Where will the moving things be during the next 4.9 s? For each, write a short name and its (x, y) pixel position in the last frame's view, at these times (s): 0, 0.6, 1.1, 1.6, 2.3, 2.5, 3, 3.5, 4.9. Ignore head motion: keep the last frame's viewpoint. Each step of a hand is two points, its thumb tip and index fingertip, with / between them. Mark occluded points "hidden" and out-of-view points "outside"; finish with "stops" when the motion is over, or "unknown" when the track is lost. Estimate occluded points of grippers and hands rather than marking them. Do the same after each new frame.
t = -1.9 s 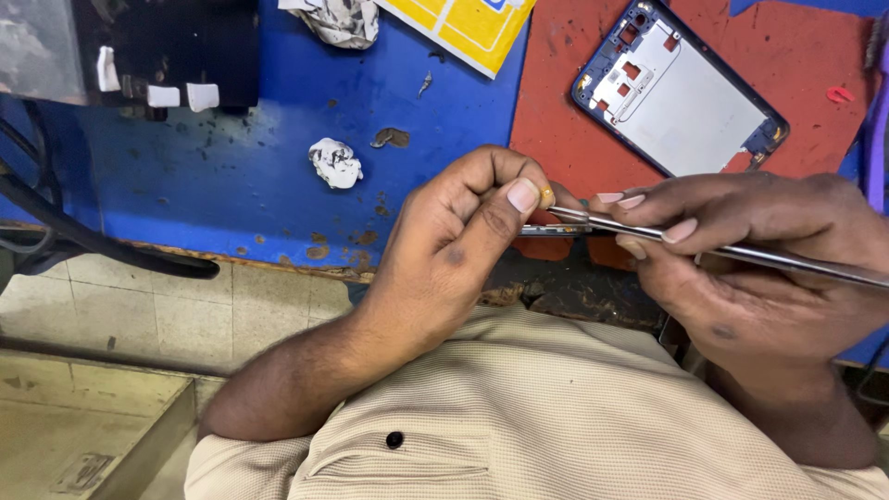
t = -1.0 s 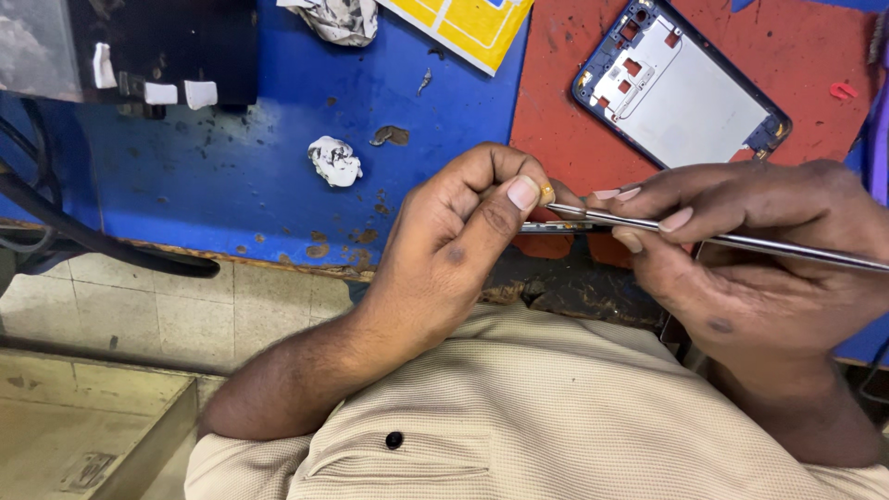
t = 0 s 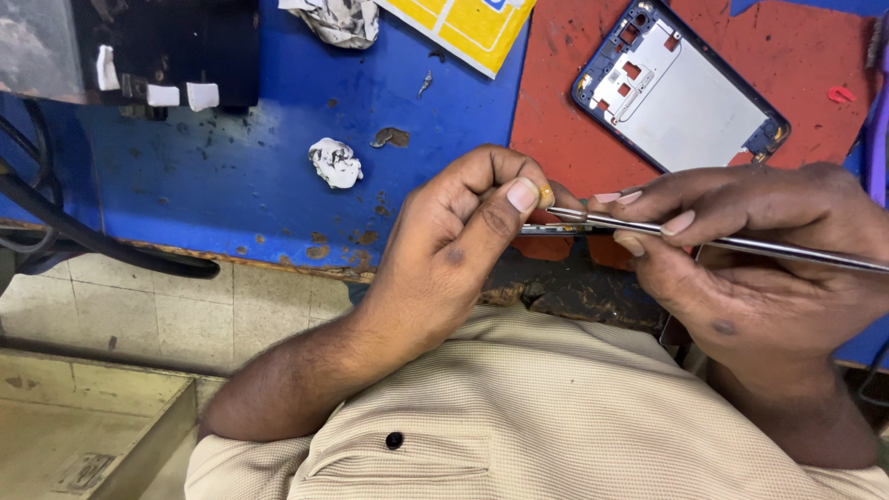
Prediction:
metal tweezers: (736, 244) (753, 266) (730, 343) (724, 338) (723, 340) (725, 345) (694, 366) (667, 385) (666, 381)
phone with Meetoo screen: (572, 229) (574, 228) (590, 223) (597, 221) (597, 221) (600, 223) (612, 239) (600, 246) (597, 244)
small gold flex piece: (546, 197) (547, 192) (544, 192) (548, 192) (548, 195) (549, 199) (557, 246) (557, 261) (558, 259)
left hand: (528, 184)/(551, 197) (523, 188)/(547, 195) (522, 186)/(540, 197) (524, 189)/(540, 202) (525, 192)/(540, 204) (528, 194)/(540, 206) (541, 235)/(541, 233) (543, 249)/(546, 246) (546, 252)/(545, 242)
right hand: (636, 215)/(671, 221) (668, 257)/(704, 245) (654, 336)/(684, 305) (648, 323)/(677, 297) (646, 320)/(679, 295) (652, 331)/(684, 306) (731, 337)/(731, 315) (604, 329)/(602, 285) (602, 309)/(602, 278)

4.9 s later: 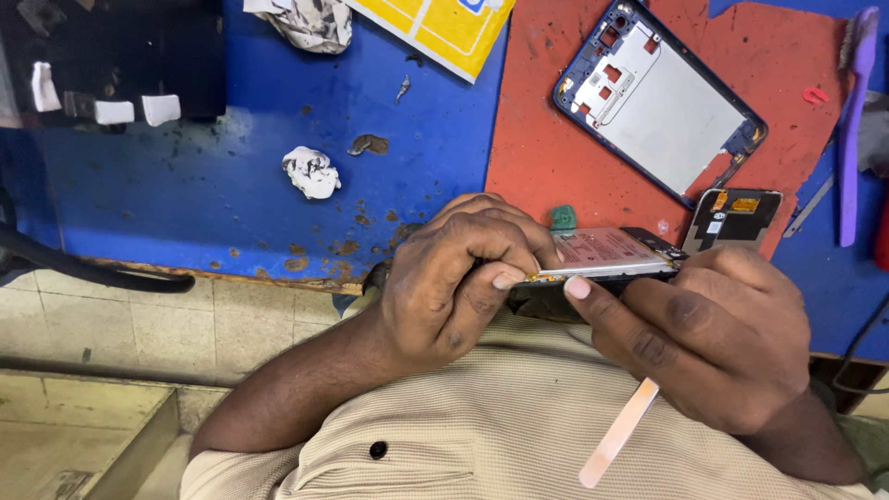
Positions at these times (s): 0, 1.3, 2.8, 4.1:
metal tweezers: (643, 394) (620, 390) (756, 232) (726, 229)
small gold flex piece: (532, 276) (524, 233) (561, 251) hidden
left hand: (520, 270)/(519, 258) (504, 229)/(512, 227) (530, 264)/(525, 239) (530, 261)/(521, 249)
right hand: (581, 320)/(579, 292) (558, 336)/(564, 332) (664, 245)/(709, 234) (640, 238)/(675, 231)

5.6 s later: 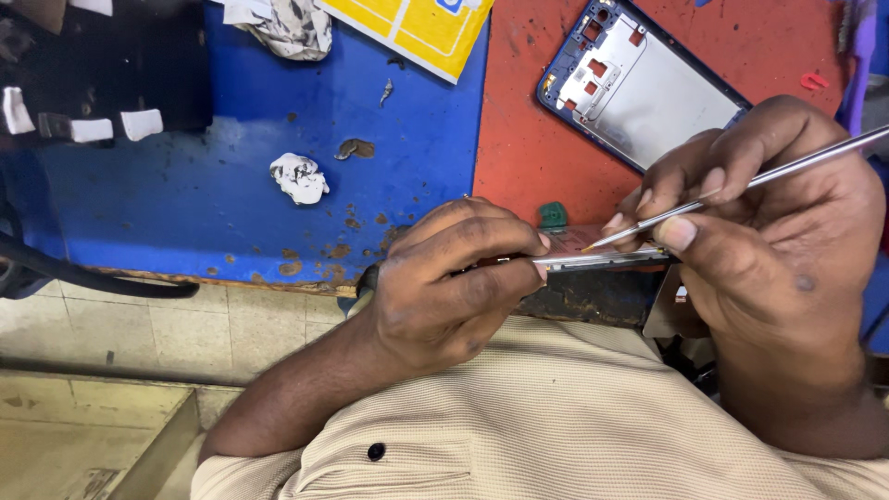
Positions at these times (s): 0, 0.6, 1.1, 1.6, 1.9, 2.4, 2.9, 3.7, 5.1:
metal tweezers: (750, 182) (752, 178) (754, 179) (754, 181) (754, 181) (752, 180) (750, 178) (724, 145) (770, 188)
small gold flex piece: (588, 250) (586, 248) (587, 248) (589, 248) (590, 248) (591, 248) (581, 258) (545, 264) (585, 254)
left hand: (533, 274)/(533, 268) (537, 272)/(530, 266) (536, 273)/(530, 268) (542, 275)/(541, 267) (535, 274)/(536, 269) (539, 281)/(528, 266) (540, 280)/(526, 253) (538, 278)/(519, 257) (534, 269)/(514, 250)
right hand: (677, 214)/(723, 194) (676, 216)/(721, 194) (678, 214)/(721, 197) (680, 216)/(723, 199) (677, 217)/(724, 197) (676, 217)/(722, 201) (669, 222)/(714, 201) (620, 220)/(655, 187) (692, 212)/(757, 185)

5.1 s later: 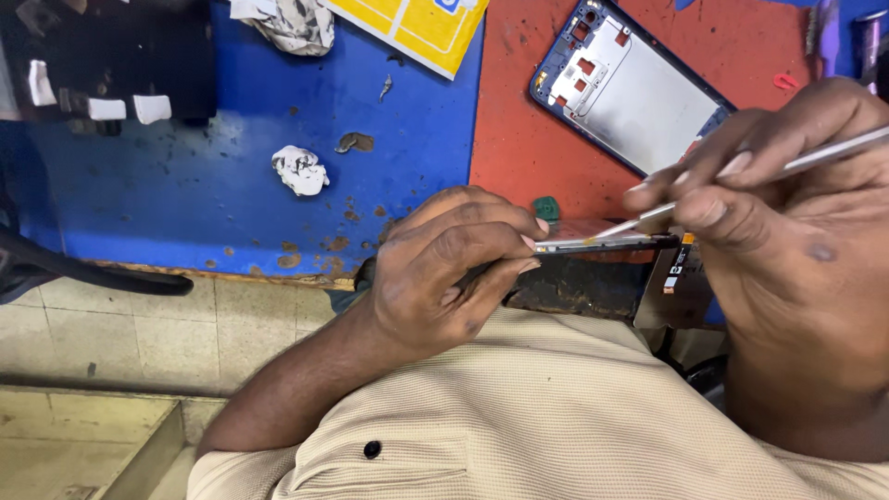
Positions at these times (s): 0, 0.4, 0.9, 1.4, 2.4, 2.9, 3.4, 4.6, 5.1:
metal tweezers: (764, 171) (744, 162) (738, 161) (687, 125) (660, 119) (657, 118) (658, 116) (640, 351) (580, 335)
phone with Meetoo screen: (561, 242) (557, 244) (557, 246) (559, 262) (560, 260) (562, 260) (567, 257) (558, 247) (523, 251)
small gold flex piece: (589, 240) (571, 244) (569, 242) (548, 266) (542, 263) (541, 262) (542, 261) (541, 254) hidden
left hand: (537, 259)/(520, 238) (535, 257)/(520, 242) (536, 258)/(517, 243) (532, 267)/(515, 251) (534, 277)/(524, 283) (546, 281)/(544, 280) (537, 283)/(541, 274) (538, 253)/(513, 234) (524, 247)/(512, 228)
right hand: (690, 196)/(751, 169) (656, 183)/(709, 167) (656, 181)/(702, 168) (618, 192)/(639, 157) (597, 202)/(602, 163) (592, 205)/(598, 178) (594, 199)/(602, 171) (574, 287)/(593, 270) (547, 273)/(537, 249)

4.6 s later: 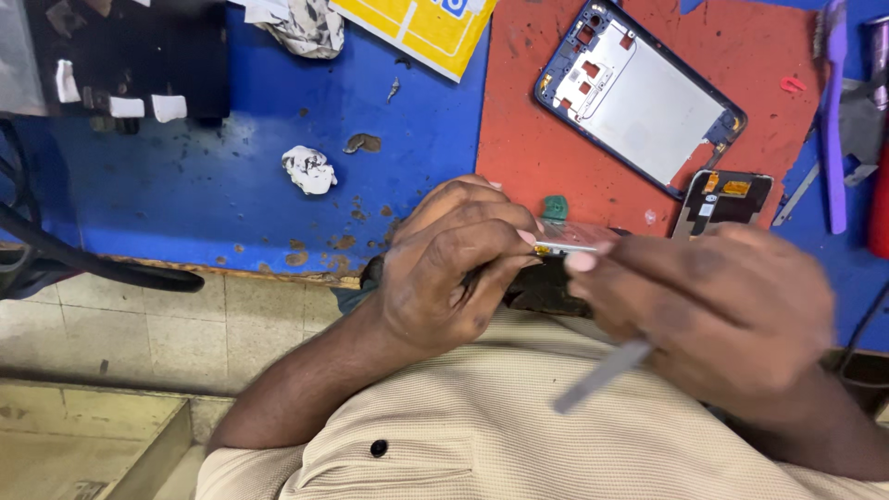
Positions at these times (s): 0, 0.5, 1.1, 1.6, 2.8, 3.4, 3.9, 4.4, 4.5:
metal tweezers: (642, 347) (582, 330) (745, 238) (716, 280) (672, 228) (678, 214) (850, 250) (785, 383) (769, 389)
phone with Meetoo screen: (560, 242) (526, 246) (536, 225) (544, 256) (532, 248) (529, 249) (517, 260) (516, 274) (516, 274)
small gold flex piece: (543, 249) hidden hidden (569, 245) hidden hidden (542, 266) (524, 280) (531, 280)
left hand: (541, 248)/(515, 227) (526, 242)/(514, 221) (518, 248)/(473, 139) (536, 256)/(533, 221) (555, 269)/(548, 236) (551, 264)/(546, 239) (508, 264)/(523, 246) (498, 281)/(514, 249) (500, 279)/(517, 248)
right hand: (576, 283)/(595, 265) (549, 268)/(539, 243) (591, 217)/(620, 197) (609, 255)/(600, 232) (595, 267)/(594, 265) (594, 260)/(601, 253) outside/(737, 265) (628, 324)/(671, 311) (607, 334)/(643, 319)

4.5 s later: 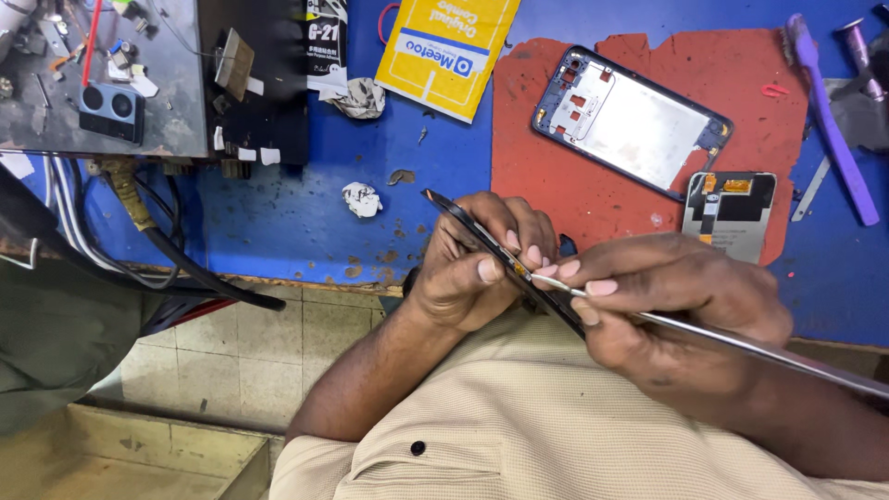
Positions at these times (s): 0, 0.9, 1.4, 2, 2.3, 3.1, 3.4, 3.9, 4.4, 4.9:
metal tweezers: (715, 335) (712, 343) (700, 322) (678, 268) (670, 249) (701, 293) (700, 296) (696, 296) (682, 280) (679, 270)
phone with Meetoo screen: (508, 265) (507, 261) (515, 265) (503, 250) (497, 239) (504, 252) (506, 253) (503, 252) (500, 247) (499, 245)
small gold flex piece: (521, 269) (527, 267) (536, 262) hidden hidden (532, 249) (533, 252) (530, 250) hidden hidden
left hand: (495, 269)/(508, 245) (506, 267)/(515, 244) (510, 261)/(519, 248) (506, 242)/(520, 220) (499, 222)/(514, 207) (495, 244)/(512, 232) (495, 244)/(514, 232) (496, 243)/(512, 232) (500, 235)/(514, 224) (502, 231)/(518, 224)
right hand: (584, 307)/(605, 286) (570, 299)/(595, 285) (584, 296)/(607, 271) (586, 246)/(630, 241) (586, 236)/(626, 226) (587, 286)/(606, 256) (585, 277)/(611, 256) (582, 287)/(602, 257) (578, 253)/(615, 243) (576, 244)/(614, 240)

